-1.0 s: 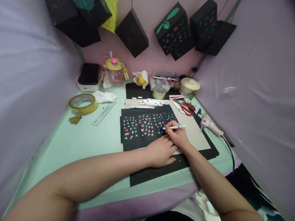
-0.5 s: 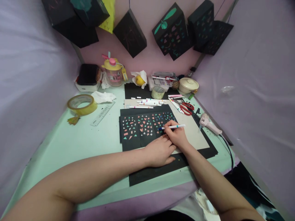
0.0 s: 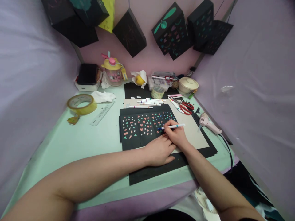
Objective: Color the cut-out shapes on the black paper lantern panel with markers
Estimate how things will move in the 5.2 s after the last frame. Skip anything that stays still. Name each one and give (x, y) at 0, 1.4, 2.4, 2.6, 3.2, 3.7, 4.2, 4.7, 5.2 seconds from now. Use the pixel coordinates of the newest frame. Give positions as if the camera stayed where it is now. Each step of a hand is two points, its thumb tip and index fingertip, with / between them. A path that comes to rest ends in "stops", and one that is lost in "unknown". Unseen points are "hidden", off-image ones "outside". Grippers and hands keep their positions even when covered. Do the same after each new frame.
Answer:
white marker with blue tip: (173, 126) (174, 126) (178, 125) (187, 129) (182, 147) (192, 144) (200, 134) (176, 108) (169, 113)
black paper lantern panel with colored shapes: (149, 126) (149, 126) (149, 126) (149, 126) (151, 128) (160, 128) stops
left hand: (175, 159)/(174, 148) (175, 159)/(174, 148) (175, 159)/(176, 146) (177, 159)/(178, 149) (184, 174)/(182, 169) (182, 174)/(180, 169) (177, 175)/(180, 149) (178, 175)/(179, 148) (177, 170)/(180, 146)
right hand: (166, 127)/(165, 129) (167, 127)/(166, 129) (170, 122)/(168, 122) (180, 124)/(176, 120) (176, 145)/(170, 139) (185, 145)/(180, 139) (193, 130)/(186, 124) (168, 109)/(167, 111) (163, 113)/(164, 115)

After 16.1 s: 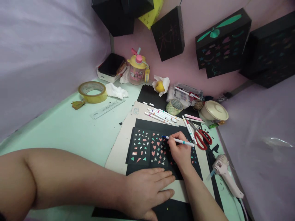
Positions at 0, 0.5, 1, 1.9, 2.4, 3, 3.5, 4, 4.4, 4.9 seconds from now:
white marker with blue tip: (179, 141) (185, 140) (180, 141) (175, 141) stops
right hand: (171, 137)/(171, 141) (177, 135)/(176, 138) (173, 135)/(170, 133) (169, 137)/(166, 140) stops

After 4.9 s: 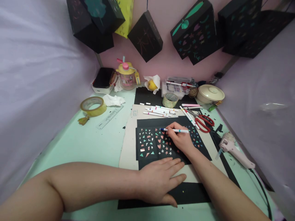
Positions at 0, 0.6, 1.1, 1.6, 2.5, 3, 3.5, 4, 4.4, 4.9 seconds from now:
white marker with blue tip: (176, 130) (175, 130) (176, 131) (175, 131) (175, 130) (177, 130) (176, 130) (185, 132) (181, 132) (183, 135)
right hand: (169, 128)/(168, 131) (169, 128)/(168, 131) (169, 128)/(168, 132) (169, 128)/(168, 132) (168, 128)/(167, 131) (170, 127)/(168, 130) (169, 128)/(168, 131) (176, 128)/(174, 128) (172, 130)/(173, 134) (174, 135)/(174, 138)

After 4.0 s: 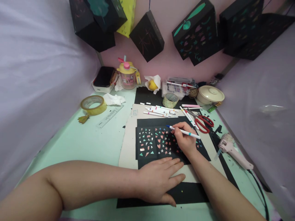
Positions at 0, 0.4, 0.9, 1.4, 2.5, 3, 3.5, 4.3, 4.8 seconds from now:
right hand: (176, 128)/(174, 128) (172, 130)/(172, 134) (174, 135)/(173, 138) (173, 135)/(172, 138) stops

